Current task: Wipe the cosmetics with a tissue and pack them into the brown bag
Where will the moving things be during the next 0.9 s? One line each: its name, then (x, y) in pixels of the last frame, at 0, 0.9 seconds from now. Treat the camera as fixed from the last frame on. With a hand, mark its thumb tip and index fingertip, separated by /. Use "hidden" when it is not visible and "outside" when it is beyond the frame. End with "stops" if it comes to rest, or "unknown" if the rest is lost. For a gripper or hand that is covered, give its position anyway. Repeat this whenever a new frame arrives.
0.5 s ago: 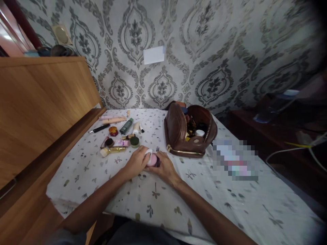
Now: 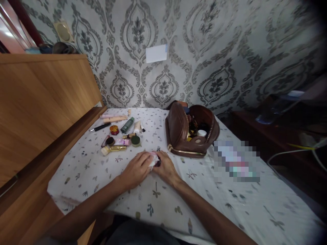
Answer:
white tissue: (153, 161) (146, 155)
left hand: (150, 166)/(155, 158) (148, 151)/(148, 155)
right hand: (152, 165)/(149, 154) (147, 163)/(155, 145)

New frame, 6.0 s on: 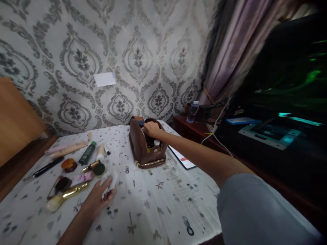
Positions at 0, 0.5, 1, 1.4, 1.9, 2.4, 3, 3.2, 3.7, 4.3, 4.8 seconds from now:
white tissue: (111, 182) (109, 182) (75, 174) (97, 165) (102, 168) (106, 173) (112, 180) (124, 189) (115, 182) (115, 183) (120, 186)
red jar with amber-gold lid: (69, 165) (69, 165) (69, 165) (69, 165) (69, 165) (71, 165) (117, 187) (124, 194) (120, 183) (120, 183) (121, 190)
left hand: (116, 176)/(109, 180) (106, 171)/(109, 182) (74, 168)/(78, 173) (105, 170)/(102, 164) (106, 171)/(104, 168) (77, 159)/(71, 157) (116, 179)/(116, 171) (124, 191)/(127, 180) (120, 185)/(116, 177) (119, 186)/(116, 179) (115, 188)/(122, 179)
right hand: (143, 129)/(145, 128) (129, 136)/(137, 145) (112, 184)/(115, 189) (114, 185)/(114, 189) (115, 185)/(111, 178) (115, 184)/(110, 180) (106, 203)/(108, 182) (112, 208)/(117, 194) (114, 200)/(116, 178) (112, 198)/(115, 175) (110, 205)/(114, 189)

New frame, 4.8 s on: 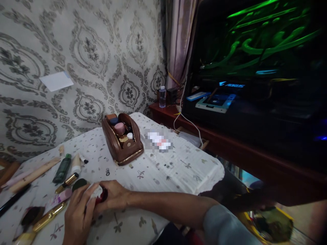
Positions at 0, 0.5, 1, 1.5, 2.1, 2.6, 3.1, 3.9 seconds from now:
white tissue: (97, 193) (86, 190) (91, 186) (90, 192) (90, 199) (96, 198) (87, 212) (93, 217)
red jar with amber-gold lid: (102, 195) (94, 195) (99, 179) (98, 189) (101, 193) (105, 195) (97, 200) (96, 202)
left hand: (91, 197)/(98, 185) (81, 197)/(88, 179) (89, 194)/(90, 177) (86, 197)/(92, 183) (89, 207)/(93, 194) (90, 205)/(97, 191) (84, 204)/(92, 196) (89, 200)/(93, 197)
right hand: (88, 217)/(93, 198) (84, 216)/(89, 192) (92, 188)/(93, 181) (91, 207)/(94, 185) (100, 207)/(96, 187) (103, 207)/(96, 187) (103, 209)/(96, 192) (97, 218)/(94, 194)

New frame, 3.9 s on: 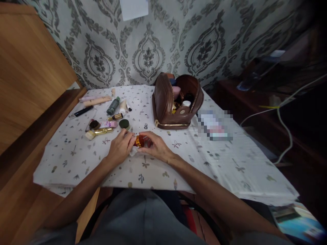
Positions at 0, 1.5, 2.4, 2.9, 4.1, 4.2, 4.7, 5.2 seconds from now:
white tissue: (133, 148) (126, 139) (134, 137) (130, 136) (132, 141) (132, 142) (130, 145) (132, 148)
red jar with amber-gold lid: (139, 141) (137, 147) (138, 147) (137, 147) (137, 148) (137, 148) (138, 148) (140, 144)
left hand: (134, 137)/(135, 137) (127, 142)/(130, 136) (136, 132)/(135, 134) (130, 126)/(128, 134) (132, 141)/(134, 139) (131, 143)/(135, 140) (128, 146)/(133, 144) (129, 151)/(136, 147)
right hand: (137, 151)/(137, 135) (137, 155)/(134, 141) (136, 156)/(132, 139) (137, 155)/(133, 140) (138, 157)/(136, 142) (139, 158)/(135, 142) (140, 157)/(138, 142) (140, 154)/(135, 138)

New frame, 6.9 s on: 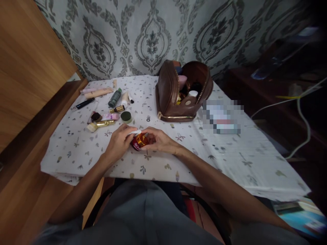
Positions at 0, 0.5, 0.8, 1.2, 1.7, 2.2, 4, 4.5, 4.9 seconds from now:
white tissue: (136, 132) (136, 140) (133, 136) (135, 135) (135, 133) (139, 141) (135, 132) (136, 132) (133, 131)
red jar with amber-gold lid: (141, 141) (144, 138) (141, 139) (141, 140) (143, 140) (145, 127) (181, 85) (182, 83) (184, 86)
left hand: (132, 133)/(139, 130) (132, 141)/(139, 137) (131, 137)/(136, 134) (133, 137)/(138, 133) (134, 133)/(139, 131) (142, 138)/(142, 136) (136, 130)/(134, 128) stops
right hand: (141, 149)/(138, 135) (140, 146)/(139, 135) (142, 148)/(136, 132) (140, 150)/(138, 132) (143, 149)/(141, 135) (147, 133)/(148, 124) (180, 86)/(180, 80) (183, 86)/(184, 77) (185, 67)/(186, 72)

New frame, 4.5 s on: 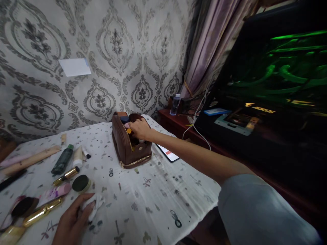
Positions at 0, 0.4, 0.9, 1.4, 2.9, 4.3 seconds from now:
white tissue: (95, 203) (91, 202) (82, 203) (57, 206) (75, 209) (70, 211)
jar with dark green lid: (81, 184) (81, 184) (81, 184) (82, 188) (93, 192) (91, 196)
left hand: (94, 202)/(93, 195) (93, 202)/(93, 197) (82, 204)/(85, 200) (58, 204)/(61, 194) (78, 204)/(82, 200) (77, 200)/(80, 200)
right hand: (132, 134)/(130, 127) (127, 124)/(129, 126) (95, 189)/(91, 181) (78, 200)/(80, 187) (88, 202)/(89, 188) (78, 215)/(90, 189)

